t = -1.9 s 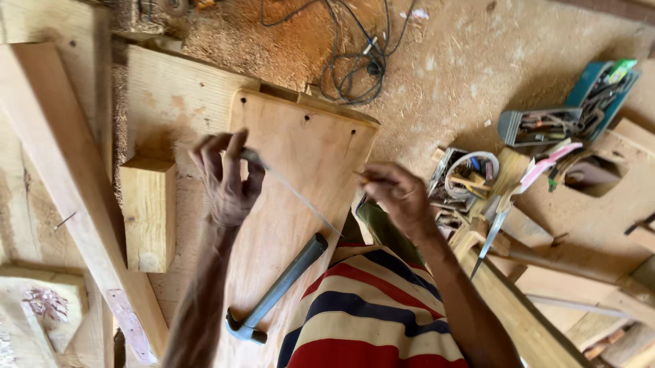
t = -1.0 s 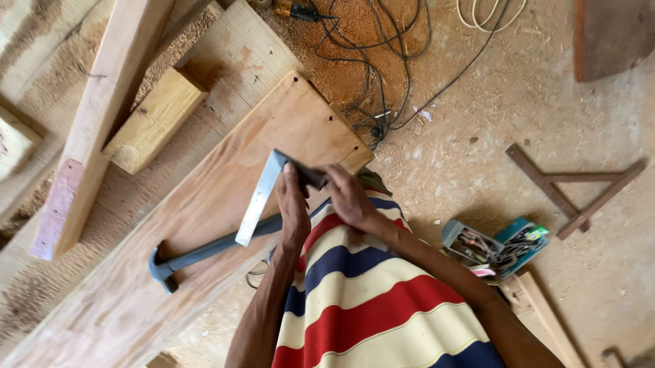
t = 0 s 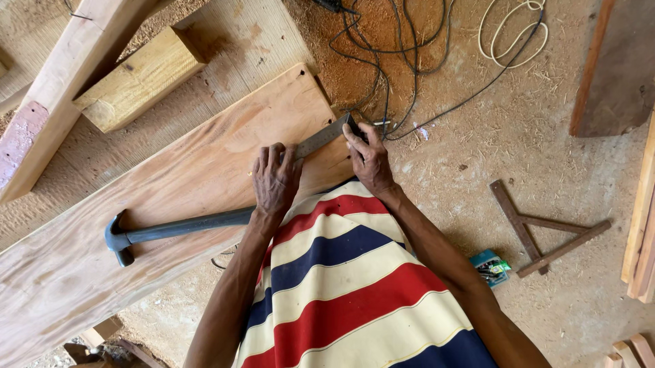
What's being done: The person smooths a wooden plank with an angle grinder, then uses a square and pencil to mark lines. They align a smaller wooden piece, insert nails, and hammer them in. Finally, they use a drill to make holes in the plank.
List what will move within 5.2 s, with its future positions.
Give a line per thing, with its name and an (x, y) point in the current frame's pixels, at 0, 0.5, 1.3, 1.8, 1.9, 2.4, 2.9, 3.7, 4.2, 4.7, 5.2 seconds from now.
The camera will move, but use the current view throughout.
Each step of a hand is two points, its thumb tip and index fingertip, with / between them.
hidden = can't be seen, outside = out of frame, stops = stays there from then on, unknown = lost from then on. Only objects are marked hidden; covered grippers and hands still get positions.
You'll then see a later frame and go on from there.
metal try square: (319, 139) (320, 138) (320, 139) (330, 134) (325, 137) (285, 97) (291, 93) (299, 91) (293, 92) (274, 177) (28, 253)
left hand: (302, 160)/(293, 147) (300, 160)/(292, 146) (303, 148)/(306, 142) (310, 145)/(315, 138) (304, 150)/(308, 144) (256, 117)/(252, 108) (275, 103)/(270, 86) (286, 93)/(291, 86) (266, 103)/(270, 101) (249, 210)/(242, 208) (74, 288)/(73, 289)
right hand: (349, 144)/(344, 124) (349, 145)/(344, 125) (347, 147)/(341, 124) (350, 148)/(342, 125) (350, 150)/(341, 126) (326, 98)/(314, 78) (327, 101)/(307, 81) (322, 104)/(308, 83) (324, 104)/(311, 83) (310, 172)/(309, 137) outside

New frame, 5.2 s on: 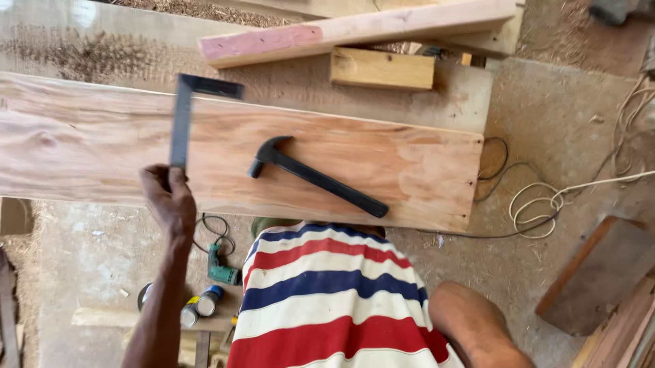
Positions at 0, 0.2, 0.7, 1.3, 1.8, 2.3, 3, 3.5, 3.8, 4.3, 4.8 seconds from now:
metal try square: (182, 118) (105, 66) outside outside (127, 11) stops
short yellow pencil: hidden hidden hidden (168, 65) (142, 62) (115, 58) stops
black claw hammer: (317, 179) (317, 179) (317, 179) (317, 179) (317, 179) (283, 176) (53, 7) (56, 23) (58, 33) stops
wooden beam with pink glued end: (363, 29) (363, 29) (363, 29) (363, 29) (363, 29) (363, 29) (363, 29) (363, 29) (363, 29) (393, 25) (478, 97)
left hand: (176, 171)/(173, 171) (130, 117)/(124, 118) (149, 20)/(142, 20) (157, 42)/(155, 39) (133, 43)/(118, 31) (258, 205)/(261, 206) (93, 34)/(79, 30) unknown
right hand: outside/(558, 361) outside/(445, 353) (415, 344)/(384, 312) (337, 234)/(342, 234) (366, 248)/(390, 238) (305, 222)/(315, 213) (396, 267)/(410, 261) (354, 324)/(354, 323) (353, 299)/(358, 294) (353, 242)/(369, 229) (409, 212)/(444, 198)

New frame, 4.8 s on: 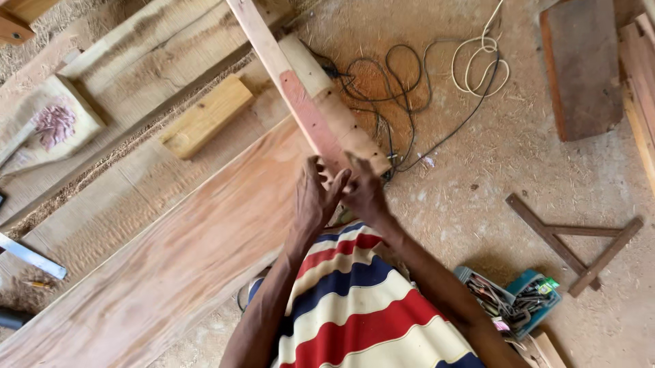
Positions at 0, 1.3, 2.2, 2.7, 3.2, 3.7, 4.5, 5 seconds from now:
wooden beam with pink glued end: (281, 72) (306, 69) (288, 66) (287, 61) (288, 62) (286, 65) (281, 54) (286, 55)
wide wooden plank with three holes: (179, 261) (202, 260) (199, 229) (199, 231) (200, 227) (199, 230) (240, 226) (243, 223)
left hand: (344, 177)/(318, 167) (252, 264)/(275, 247) (231, 249)/(260, 234) (232, 249)/(262, 235) (233, 249)/(263, 234) (233, 252)/(262, 238) (287, 96)/(259, 120) (296, 100)/(278, 112)
right hand: (328, 191)/(344, 155) (375, 160)/(382, 130) (347, 190)/(363, 148) (348, 191)/(366, 147) (350, 192)/(365, 148) (348, 193)/(364, 149) (363, 190)/(360, 189) (362, 190)/(360, 189)

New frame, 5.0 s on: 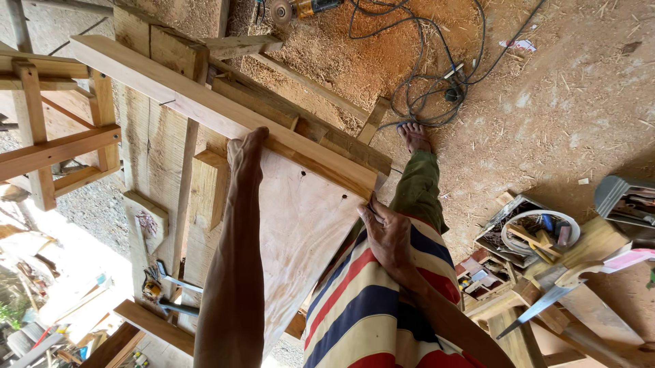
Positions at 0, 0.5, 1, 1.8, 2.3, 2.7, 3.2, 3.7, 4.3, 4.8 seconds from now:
wooden beam with pink glued end: (215, 106) (212, 108) (220, 108) (205, 109) (225, 107) (219, 102) (227, 115) (229, 117) (237, 121) (228, 116)
wide wooden plank with three holes: (289, 240) (290, 239) (272, 259) (264, 244) (280, 250) (285, 256) (270, 250) (283, 267) (276, 259) (274, 257)
left hand: (264, 126)/(260, 141) (262, 130)/(261, 141) (240, 148)/(237, 152) (270, 186)/(240, 171) (251, 184)/(252, 176) (299, 162)/(290, 148) (366, 199)/(366, 184) (365, 202)/(365, 186) (231, 158)/(232, 165) (234, 157)/(239, 170)
right hand: (361, 206)/(370, 191) (361, 208)/(368, 194) (357, 217)/(360, 191) (364, 229)/(369, 198) (388, 214)/(403, 179) (377, 208)/(398, 183) (351, 213)/(350, 218) (348, 217)/(344, 219) (350, 222)/(363, 207) (354, 223)/(366, 205)

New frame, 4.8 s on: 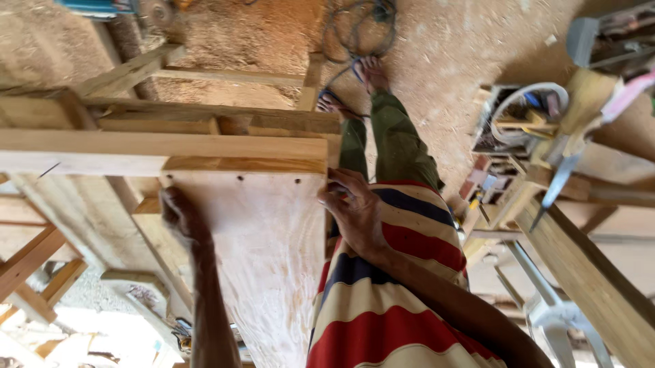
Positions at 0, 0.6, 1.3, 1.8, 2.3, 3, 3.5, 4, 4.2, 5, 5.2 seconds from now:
wooden beam with pink glued end: (118, 153) (110, 142) (112, 141) (144, 138) (148, 137) (132, 132) (158, 100) (166, 114) (155, 119) (95, 140) (91, 143)
wide wooden plank with three holes: (261, 271) (246, 262) (240, 250) (236, 237) (235, 242) (230, 313) (266, 305) (258, 294) (265, 300) (251, 276) (248, 264)
left hand: (169, 190)/(186, 200) (189, 176)/(194, 167) (213, 178)/(224, 170) (214, 181)/(222, 172) (216, 183)/(221, 173) (182, 179)/(176, 171) (267, 209)/(231, 215) (279, 189)/(239, 190) (328, 156)/(267, 143) (322, 159)/(303, 134) (325, 162)/(314, 142)
right hand: (322, 197)/(326, 173) (294, 176)/(286, 136) (232, 166)/(233, 144) (162, 66)/(194, 83) (168, 71)/(195, 86) (231, 150)/(220, 124) (249, 119)/(248, 100) (334, 112)/(315, 113) (329, 122)/(312, 126) (326, 158)/(304, 128) (324, 158)/(297, 128)

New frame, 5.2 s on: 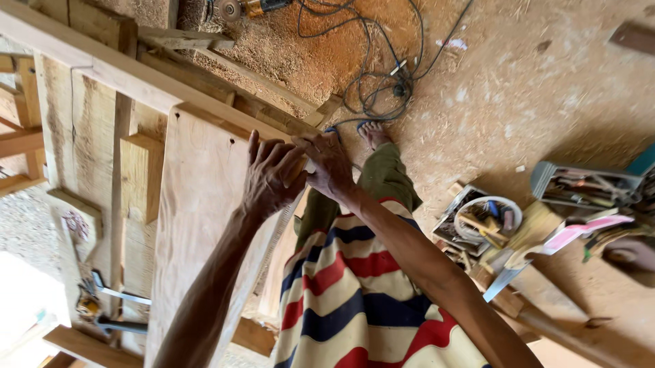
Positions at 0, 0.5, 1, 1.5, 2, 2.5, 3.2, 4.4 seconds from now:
wooden beam with pink glued end: (123, 74) (135, 84) (133, 84) (133, 84) (135, 87) (135, 89) (140, 86) (150, 92)
wide wooden plank with three holes: (200, 225) (203, 220) (219, 232) (206, 221) (170, 205) (170, 209) (213, 221) (189, 263)
left hand: (305, 173)/(303, 153) (307, 174)/(305, 162) (260, 136)/(256, 135) (256, 143)/(250, 134) (254, 139)/(246, 132) (257, 140)/(252, 137) (252, 142)/(250, 138) (217, 164)/(167, 148)
right hand: (305, 173)/(295, 137) (310, 186)/(296, 144) (320, 150)/(315, 137) (209, 16)/(221, 43) (164, 29)/(179, 54) (148, 28)/(167, 50) (303, 166)/(299, 163) (339, 127)/(336, 134)

